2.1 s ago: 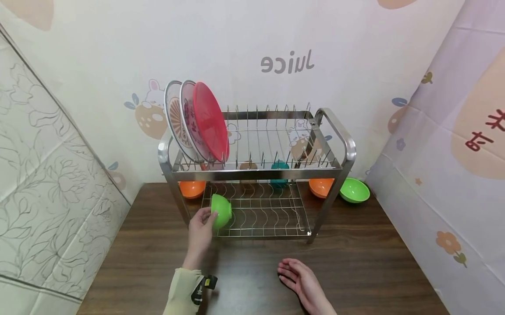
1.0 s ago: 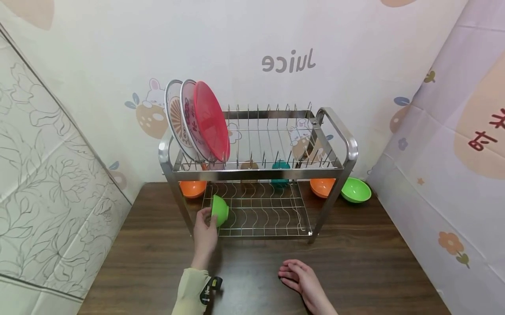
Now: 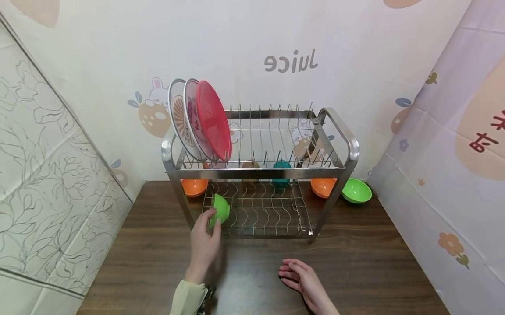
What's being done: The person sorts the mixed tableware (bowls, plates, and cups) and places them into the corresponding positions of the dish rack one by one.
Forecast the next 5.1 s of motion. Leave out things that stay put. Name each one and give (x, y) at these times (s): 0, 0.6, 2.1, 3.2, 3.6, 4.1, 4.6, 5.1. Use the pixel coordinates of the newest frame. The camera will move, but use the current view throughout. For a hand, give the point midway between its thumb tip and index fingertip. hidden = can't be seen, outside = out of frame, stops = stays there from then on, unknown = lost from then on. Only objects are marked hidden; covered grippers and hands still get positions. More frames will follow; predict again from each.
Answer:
green plastic bowl: (357, 192) (357, 192) (357, 192) (357, 191) (356, 196) (353, 208) (344, 233) (329, 243)
left hand: (225, 218) (237, 237) (245, 251) stops
right hand: (292, 264) (305, 258) (353, 217) (355, 199) (359, 204) (365, 213) (361, 232) (350, 241)

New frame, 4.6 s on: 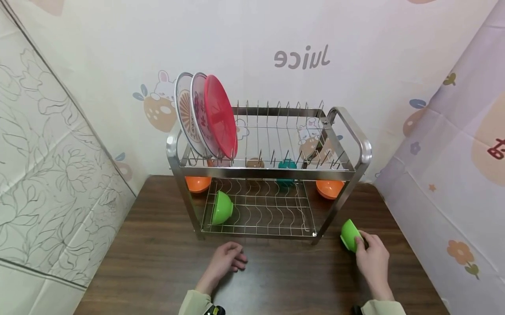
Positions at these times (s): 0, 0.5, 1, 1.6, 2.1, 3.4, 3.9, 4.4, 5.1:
green plastic bowl: (350, 236) (334, 247) (317, 261) (288, 266) (275, 267) (267, 252) (256, 238) (245, 216) (241, 212)
left hand: (250, 250) (249, 247) (250, 247) (264, 251) (270, 259) (265, 257) (257, 241) (249, 218) (246, 215)
right hand: (367, 236) (356, 245) (336, 253) (310, 254) (301, 255) (295, 255) (292, 262) (290, 265) (291, 266)

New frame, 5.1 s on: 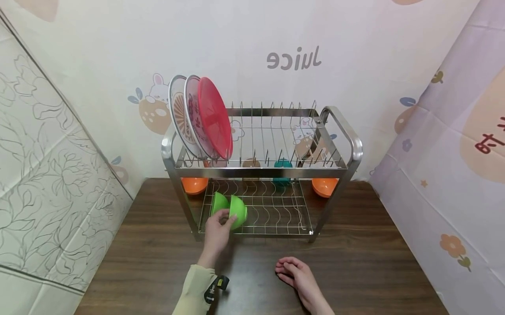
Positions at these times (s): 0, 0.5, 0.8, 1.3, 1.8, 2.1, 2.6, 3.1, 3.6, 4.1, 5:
left hand: (242, 215) (238, 213) (236, 214) (238, 220) (238, 221) (236, 223) (227, 233) (236, 245) (244, 252) stops
right hand: (288, 264) (288, 264) (289, 264) (289, 264) (289, 264) (289, 264) (289, 264) (289, 264) (296, 265) (321, 254) (342, 210)

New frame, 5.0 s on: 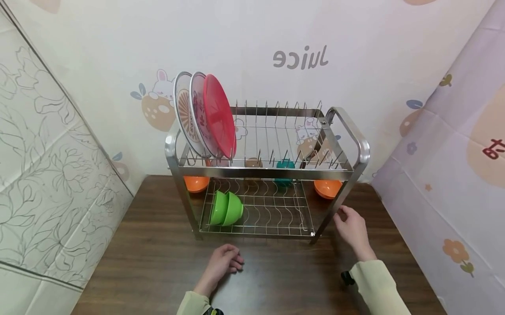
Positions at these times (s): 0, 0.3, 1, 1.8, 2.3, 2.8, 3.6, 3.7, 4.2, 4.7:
orange plastic bowl: (327, 188) (327, 188) (334, 200) (343, 214) (346, 239) (332, 258) (284, 270) (282, 271) (280, 267) (279, 271)
left hand: (247, 253) (246, 252) (247, 252) (247, 253) (248, 254) (249, 256) (269, 258) (271, 259) (276, 272) (278, 276)

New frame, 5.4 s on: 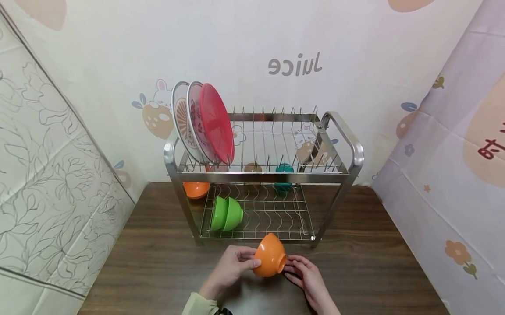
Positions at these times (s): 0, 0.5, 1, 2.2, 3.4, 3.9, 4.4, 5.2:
orange plastic bowl: (269, 255) (260, 236) (250, 220) (245, 215) stops
left hand: (270, 262) (260, 242) (252, 225) (249, 221) (245, 234) (241, 267) (210, 260) (190, 220)

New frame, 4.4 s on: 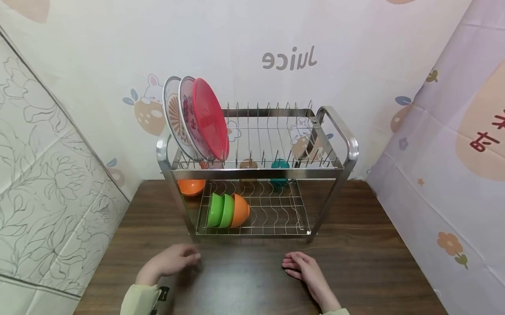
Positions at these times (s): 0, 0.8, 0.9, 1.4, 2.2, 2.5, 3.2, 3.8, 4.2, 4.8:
orange plastic bowl: (191, 186) (191, 186) (191, 186) (191, 186) (189, 191) (183, 196) (165, 215) (163, 236) (167, 261) (205, 272)
left hand: (206, 258) (185, 218) (185, 214) (196, 200) (196, 204) (197, 208) (186, 222) (175, 240) (181, 255) (217, 270)

